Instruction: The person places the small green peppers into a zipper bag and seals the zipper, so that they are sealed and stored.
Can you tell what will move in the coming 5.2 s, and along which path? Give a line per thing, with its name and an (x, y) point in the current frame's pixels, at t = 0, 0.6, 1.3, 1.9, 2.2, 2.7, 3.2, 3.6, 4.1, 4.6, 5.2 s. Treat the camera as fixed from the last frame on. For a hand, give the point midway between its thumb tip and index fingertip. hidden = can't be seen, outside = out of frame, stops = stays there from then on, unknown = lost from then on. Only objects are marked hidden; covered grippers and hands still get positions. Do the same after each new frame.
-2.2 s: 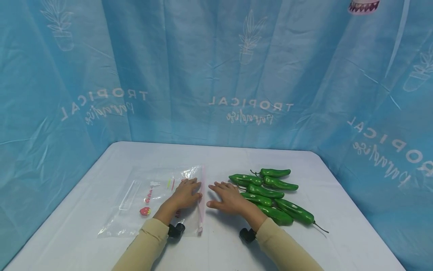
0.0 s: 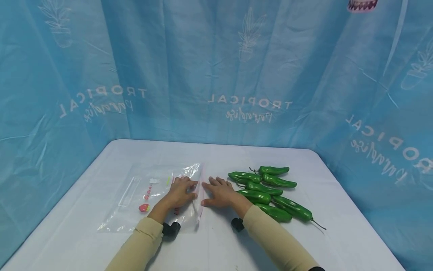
left hand: (193, 188) (193, 188) (191, 187) (189, 185) (189, 185) (188, 184) (187, 181) (186, 181) (183, 180) (180, 180) (177, 178)

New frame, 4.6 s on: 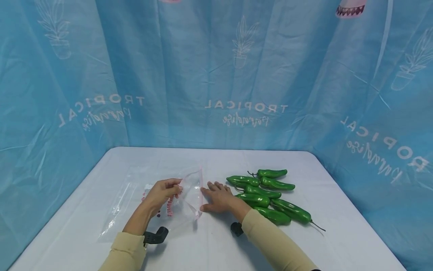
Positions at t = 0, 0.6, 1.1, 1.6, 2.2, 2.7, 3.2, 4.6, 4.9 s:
left hand: (179, 184) (176, 183) (173, 181) (171, 181) (171, 181) (173, 180) (172, 181) (171, 178) (171, 177)

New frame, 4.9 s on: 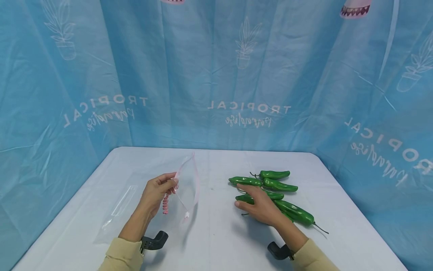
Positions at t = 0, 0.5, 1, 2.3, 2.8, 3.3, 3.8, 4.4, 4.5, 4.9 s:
plump green pepper: (275, 217) (275, 217) (275, 217) (273, 219) (273, 221) (273, 222) (271, 221) (264, 216) (261, 212) (250, 201)
right hand: (232, 193) (248, 199) (261, 205) (275, 220) (276, 224) (277, 224) (275, 223) (268, 217) (264, 214) (254, 203)

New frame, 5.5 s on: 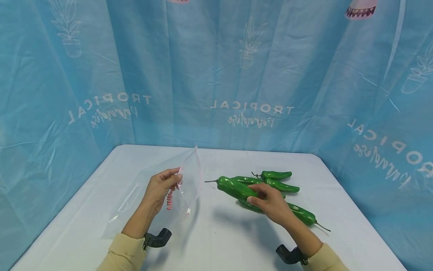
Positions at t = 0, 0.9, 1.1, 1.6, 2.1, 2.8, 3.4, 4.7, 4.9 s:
plump green pepper: (237, 190) (218, 182) (216, 183) (212, 180) (210, 179) (205, 178) (202, 179) (194, 179) (184, 186)
right hand: (242, 193) (223, 186) (221, 186) (216, 182) (213, 179) (208, 177) (204, 177) (194, 175) (194, 175)

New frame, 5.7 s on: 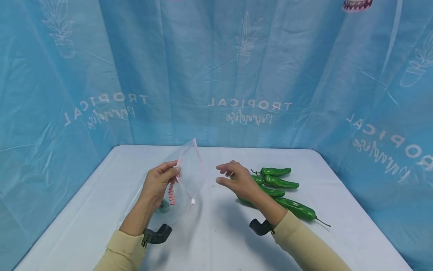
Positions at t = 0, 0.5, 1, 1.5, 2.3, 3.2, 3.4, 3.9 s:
right hand: (211, 174) (229, 179) (247, 183) (265, 187) (292, 198) (299, 207) (299, 208) (300, 212)

